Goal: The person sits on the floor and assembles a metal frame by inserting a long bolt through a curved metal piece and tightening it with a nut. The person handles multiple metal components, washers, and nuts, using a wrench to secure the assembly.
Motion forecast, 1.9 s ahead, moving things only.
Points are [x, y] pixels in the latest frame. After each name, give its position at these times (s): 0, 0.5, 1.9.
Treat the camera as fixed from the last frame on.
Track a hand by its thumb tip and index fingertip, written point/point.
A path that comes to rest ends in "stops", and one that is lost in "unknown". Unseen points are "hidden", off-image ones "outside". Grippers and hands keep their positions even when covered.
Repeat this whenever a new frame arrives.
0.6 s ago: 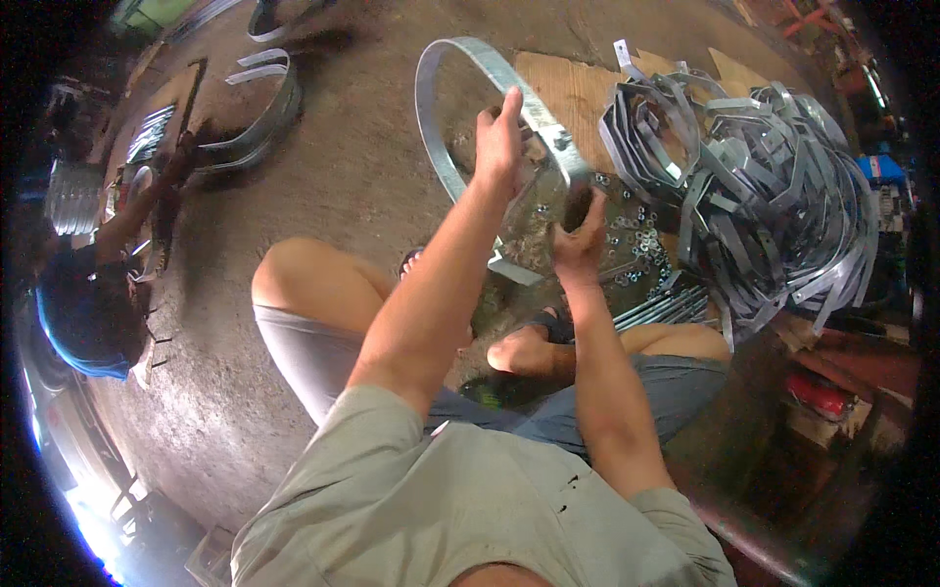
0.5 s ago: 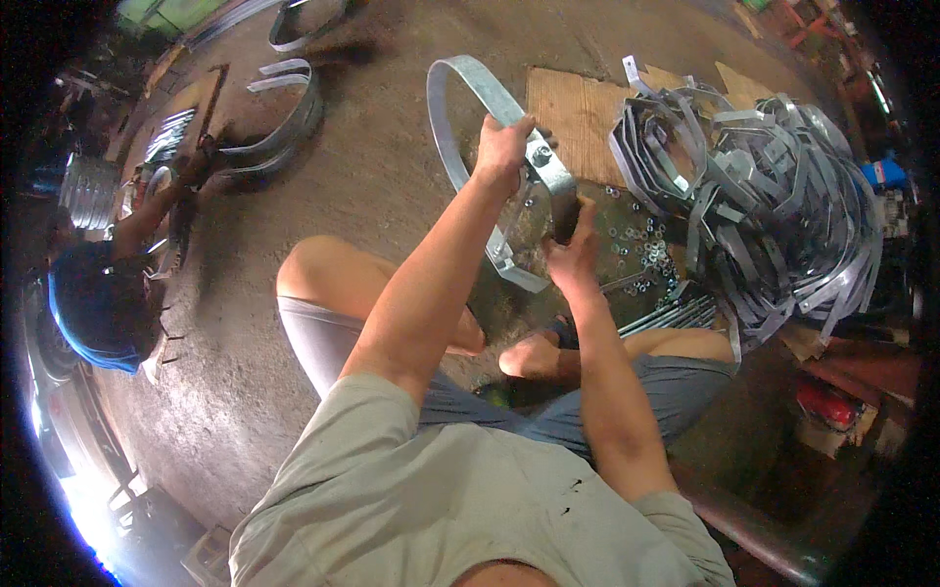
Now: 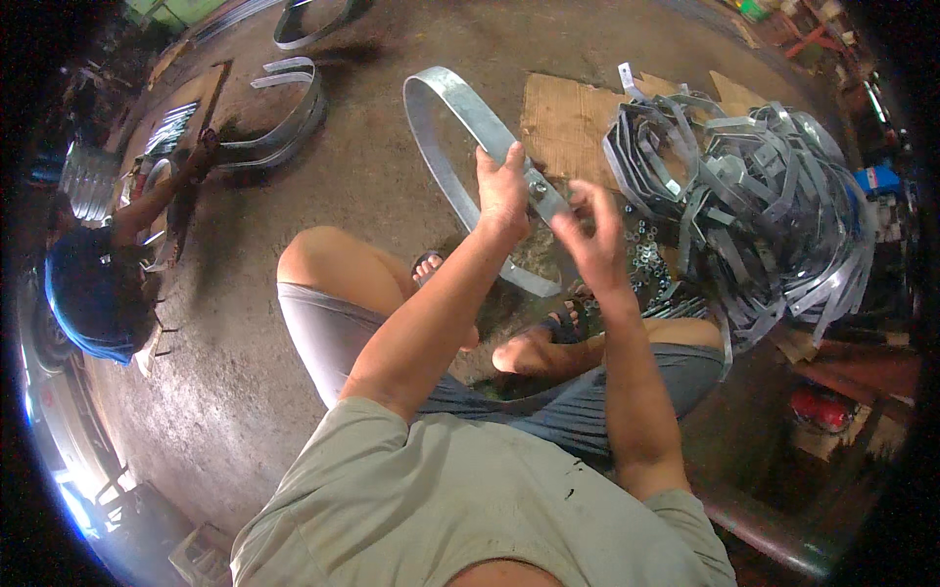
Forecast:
curved metal band frame with bolt: [476, 114] [487, 108] [453, 118]
left hand: [516, 147]/[505, 144] [535, 144]/[526, 136] [523, 219]/[548, 183]
right hand: [554, 216]/[573, 192] [555, 188]/[568, 182] [532, 219]/[554, 196]

